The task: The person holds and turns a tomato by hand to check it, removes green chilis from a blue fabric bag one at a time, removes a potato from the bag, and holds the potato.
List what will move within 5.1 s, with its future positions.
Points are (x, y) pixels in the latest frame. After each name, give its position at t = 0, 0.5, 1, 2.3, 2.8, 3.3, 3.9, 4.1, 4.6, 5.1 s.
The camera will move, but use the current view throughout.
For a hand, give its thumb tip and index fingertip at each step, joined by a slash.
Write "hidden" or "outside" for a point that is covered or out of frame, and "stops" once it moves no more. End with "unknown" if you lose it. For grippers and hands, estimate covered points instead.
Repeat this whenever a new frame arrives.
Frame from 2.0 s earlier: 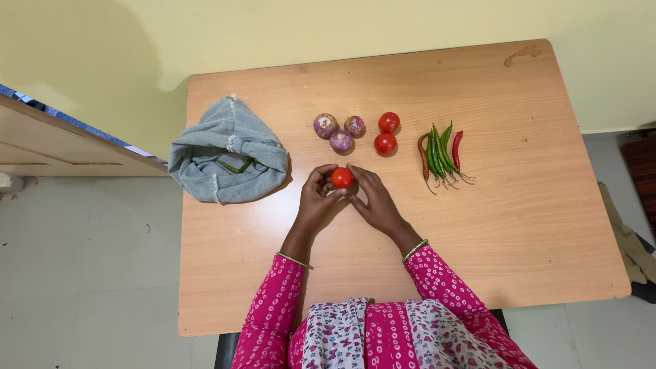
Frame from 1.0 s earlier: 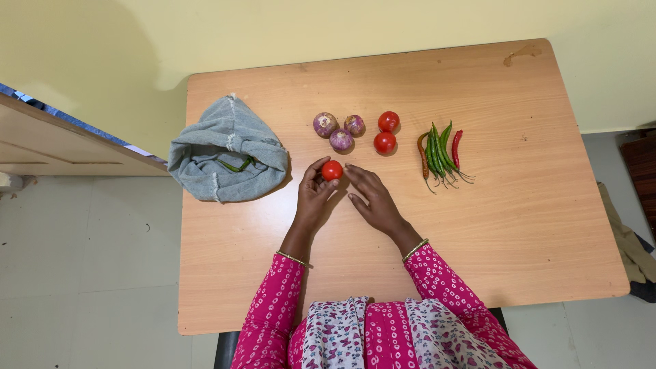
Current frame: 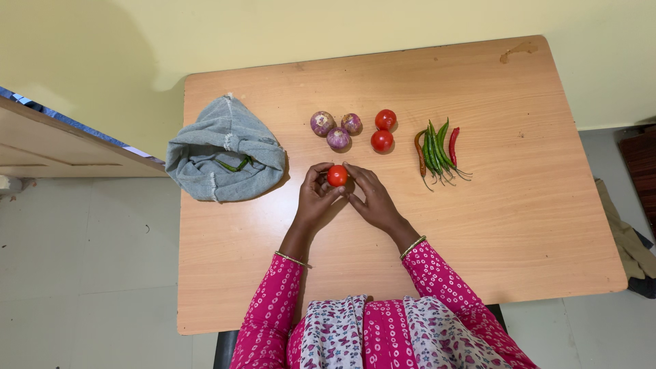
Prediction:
small red tomato: (337, 176) (349, 187) (338, 176) (335, 175) (340, 177) (332, 173) (347, 189) (348, 185) (334, 174) (346, 185)
left hand: (345, 189)/(335, 166) (356, 201)/(350, 175) (346, 188)/(335, 168) (345, 184)/(335, 166) (350, 190)/(338, 169) (343, 184)/(329, 166) (355, 201)/(348, 178) (355, 200)/(347, 174) (345, 186)/(331, 165) (353, 198)/(346, 174)
right hand: (345, 197)/(344, 162) (351, 201)/(344, 162) (342, 198)/(343, 160) (344, 204)/(339, 169) (345, 198)/(345, 165) (343, 200)/(343, 165) (347, 204)/(340, 166) (348, 198)/(345, 163) (342, 198)/(342, 162) (347, 201)/(334, 172)

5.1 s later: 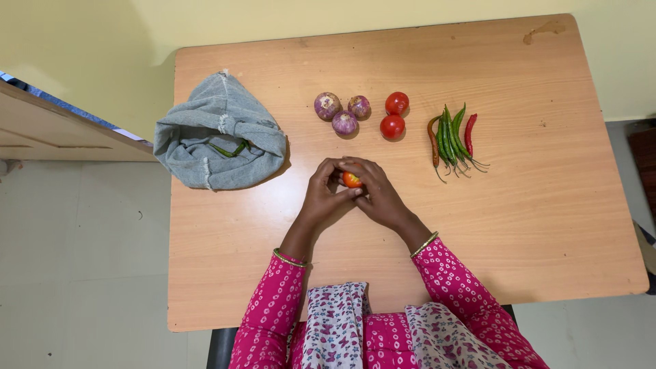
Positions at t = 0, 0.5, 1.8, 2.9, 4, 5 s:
small red tomato: (353, 178) (362, 185) (355, 177) (342, 164) (354, 175) (344, 169)
left hand: (361, 192)/(353, 166) (361, 198)/(360, 171) (358, 185)/(353, 165) (345, 174)/(340, 154) (361, 188)/(353, 163) (352, 179)/(342, 160)
right hand: (353, 195)/(341, 164) (350, 197)/(347, 167) (348, 194)/(345, 163) (342, 199)/(349, 149) (350, 194)/(348, 155) (346, 199)/(339, 162)

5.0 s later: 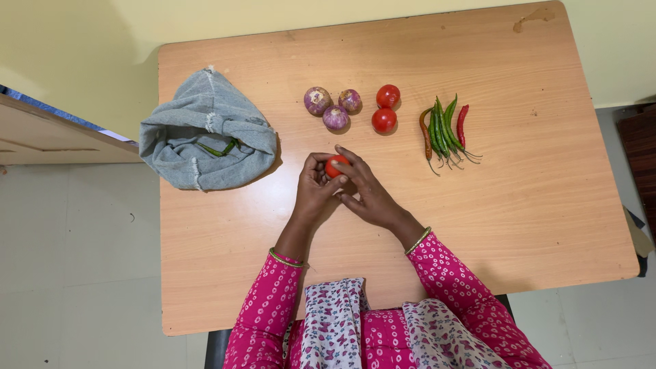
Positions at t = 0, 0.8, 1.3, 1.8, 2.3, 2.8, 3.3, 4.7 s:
small red tomato: (337, 167) (337, 165) (329, 161) (348, 174) (328, 162) (341, 173) (326, 160) (328, 155)
left hand: (346, 177)/(335, 158) (344, 178)/(333, 155) (338, 172)/(326, 154) (353, 188)/(344, 163) (337, 172)/(326, 146) (349, 185)/(342, 161) (335, 171)/(323, 151) (346, 168)/(329, 142)
right hand: (340, 198)/(331, 161) (339, 192)/(341, 146) (338, 197)/(329, 162) (343, 193)/(340, 155) (338, 194)/(338, 148) (338, 196)/(337, 151) (335, 195)/(337, 146) (347, 178)/(348, 147)

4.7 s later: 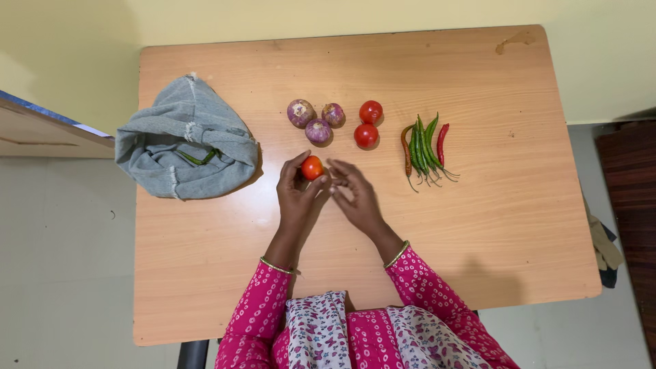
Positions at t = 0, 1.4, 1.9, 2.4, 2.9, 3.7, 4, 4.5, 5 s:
small red tomato: (312, 168) (361, 157) stops
pair of green chilies: (197, 161) (197, 161) (197, 161) (197, 161) (197, 161) (205, 149) (207, 146) (190, 155) (278, 160)
left hand: (329, 180)/(313, 154) (366, 169)/(349, 134) (356, 189)/(338, 157) outside (259, 195)/(257, 186) (221, 149)/(208, 147) (212, 151)/(200, 148) (179, 162)/(175, 160) (263, 174)/(260, 167)
right hand: (330, 190)/(332, 160) (373, 159)/(379, 142) (373, 162)/(376, 147) (327, 193)/(321, 185) (326, 194)/(319, 190) (321, 194)/(315, 189) (321, 192)/(315, 188) (321, 192)/(316, 187) (322, 187)/(318, 179)

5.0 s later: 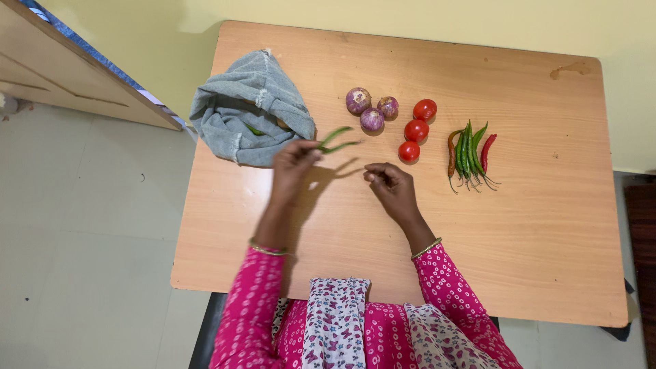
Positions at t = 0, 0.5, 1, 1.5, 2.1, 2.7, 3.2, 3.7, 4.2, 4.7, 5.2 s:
pair of green chilies: (336, 141) (395, 152) (397, 156) (398, 157) (396, 165) (386, 150) (396, 162) (389, 153) (396, 166) (388, 151) (397, 159)
left hand: (319, 152)/(318, 145) (377, 162)/(377, 158) (382, 169)/(384, 167) (382, 173)/(384, 169) (383, 178)/(385, 174) (377, 168)/(378, 164) (382, 177)/(383, 173) (380, 169)/(380, 167) (382, 178)/(384, 173) (376, 170)/(377, 166) (380, 176)/(383, 173)
right hand: (369, 176)/(366, 168) (378, 160)/(381, 149) (381, 167)/(381, 160) (384, 167)/(384, 160) (401, 159)/(402, 156) (377, 167)/(379, 163) (416, 150)/(416, 152) (376, 170)/(376, 159) (402, 159)/(403, 156) (384, 162)/(386, 160) (393, 163)/(395, 157)

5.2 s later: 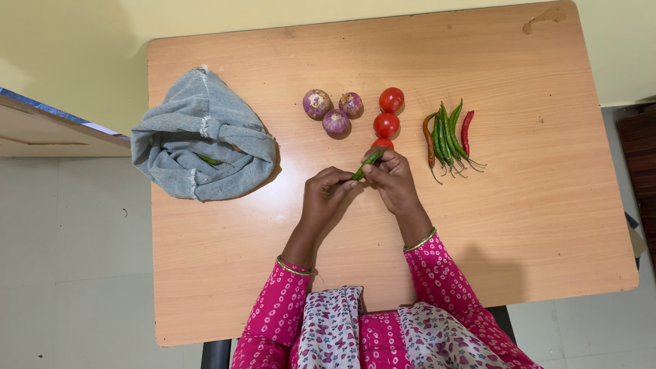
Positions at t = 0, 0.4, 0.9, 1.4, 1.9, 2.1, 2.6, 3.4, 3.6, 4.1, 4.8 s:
right hand: (365, 167)/(366, 160) (393, 145)/(394, 139) (354, 176)/(355, 168) (387, 148)/(389, 145) (350, 176)/(350, 167) (355, 171)/(356, 162) (389, 145)/(387, 135) (378, 155)/(381, 152) (398, 141)/(397, 136) (355, 174)/(358, 165) (367, 158)/(367, 142)

